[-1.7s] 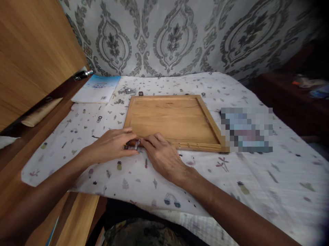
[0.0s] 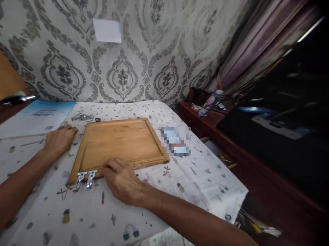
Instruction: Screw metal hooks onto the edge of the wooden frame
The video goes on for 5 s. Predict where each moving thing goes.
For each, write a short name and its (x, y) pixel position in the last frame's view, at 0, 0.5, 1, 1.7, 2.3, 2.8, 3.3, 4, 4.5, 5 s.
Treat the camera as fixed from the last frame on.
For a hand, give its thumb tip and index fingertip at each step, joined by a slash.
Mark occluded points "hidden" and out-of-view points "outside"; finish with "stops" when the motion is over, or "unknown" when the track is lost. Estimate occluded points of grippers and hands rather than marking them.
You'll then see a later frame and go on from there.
yellow and black screwdriver: hidden hidden hidden (68, 139) (57, 137) hidden hidden (67, 112) (85, 157) (80, 157)
left hand: (71, 131)/(75, 134) (69, 130)/(71, 132) (64, 129)/(68, 129) (72, 144)/(75, 145) (59, 137)/(67, 136) (73, 128)/(71, 126) (79, 118)/(75, 114) (78, 115)/(75, 116) (98, 168)/(95, 171) (96, 159)/(99, 159)
right hand: (105, 175)/(99, 173) (106, 176)/(100, 174) (107, 172)/(95, 174) (107, 173)/(95, 174) (106, 173)/(96, 173) (106, 173)/(96, 173) (106, 172)/(95, 172) (107, 172)/(95, 173) (106, 166)/(99, 160) (103, 168)/(105, 169)

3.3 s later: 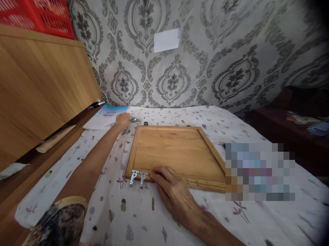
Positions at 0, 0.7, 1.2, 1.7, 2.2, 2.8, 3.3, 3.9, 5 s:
yellow and black screwdriver: hidden (125, 116) (143, 160) (138, 159) (141, 164) (139, 169) stops
silver metal hook: hidden hidden (156, 173) (153, 173) (152, 179) stops
left hand: (131, 121)/(129, 117) (132, 119)/(130, 119) (155, 175)/(150, 177) (152, 165)/(153, 165) (150, 168)/(152, 170) (148, 173)/(148, 176) (148, 173)/(147, 179) (149, 173)/(145, 180) (150, 172)/(148, 179)
right hand: (157, 181)/(147, 177) (158, 181)/(147, 178) (161, 176)/(154, 167) (159, 176)/(160, 179) (149, 188)/(156, 196) (149, 190)/(153, 198) (148, 189)/(152, 198) (150, 189)/(152, 197) (154, 187)/(154, 193)

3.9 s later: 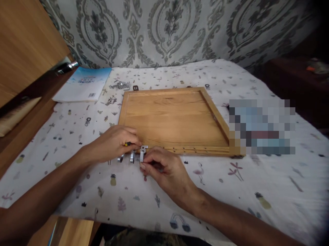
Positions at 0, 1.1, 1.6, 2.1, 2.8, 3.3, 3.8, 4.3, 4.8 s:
yellow and black screwdriver: (127, 144) (126, 144) (127, 145) (127, 144) (95, 113) (82, 102) (103, 114) (104, 114) (131, 136)
left hand: (140, 146)/(136, 153) (141, 144)/(140, 151) (142, 145)/(140, 151) (142, 144)/(141, 150) (118, 108)/(119, 116) (81, 62)/(89, 80) (104, 117)/(105, 119) (103, 118)/(105, 119) (141, 144)/(143, 148)
right hand: (142, 162)/(144, 171) (146, 160)/(146, 166) (154, 155)/(146, 153) (155, 160)/(147, 153) (152, 158)/(144, 156) (154, 158)/(144, 158) (154, 158)/(143, 157) (153, 158)/(143, 156) (150, 159)/(143, 154)

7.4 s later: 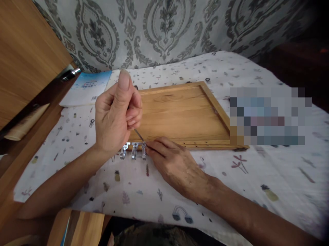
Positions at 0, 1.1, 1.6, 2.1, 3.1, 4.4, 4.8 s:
yellow and black screwdriver: (134, 128) (138, 129) (133, 122) (134, 121) (136, 120) (139, 122) (135, 127)
left hand: (132, 63)/(134, 109) (166, 87)/(149, 104) (145, 65)/(141, 107) unknown

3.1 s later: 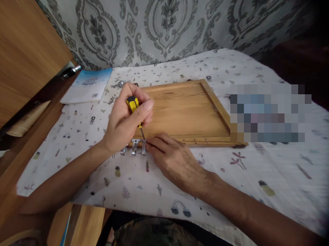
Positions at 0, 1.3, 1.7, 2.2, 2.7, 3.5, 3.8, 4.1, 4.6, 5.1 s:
yellow and black screwdriver: (137, 115) (140, 117) (136, 121) (135, 119) (138, 117) stops
left hand: (164, 100)/(144, 104) (147, 118)/(149, 105) (145, 115)/(150, 109) (141, 106)/(145, 103) (142, 104)/(144, 99) (141, 105)/(146, 100) (143, 107)/(146, 99) (139, 105)/(144, 99) (140, 107)/(147, 96) (139, 106)/(144, 96)

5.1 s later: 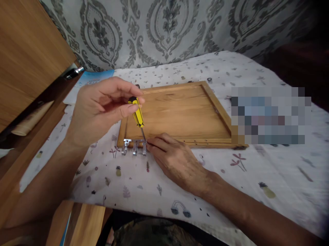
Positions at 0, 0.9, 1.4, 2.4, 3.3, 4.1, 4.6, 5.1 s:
yellow and black screwdriver: (138, 116) (134, 113) (136, 118) (137, 118) (138, 124) (140, 120) stops
left hand: (140, 106)/(145, 97) (134, 67)/(145, 91) (143, 77)/(152, 94) (160, 71)/(160, 100) (151, 90)/(156, 94) (155, 80)/(155, 96) (156, 81)/(155, 97) (152, 77)/(154, 94)

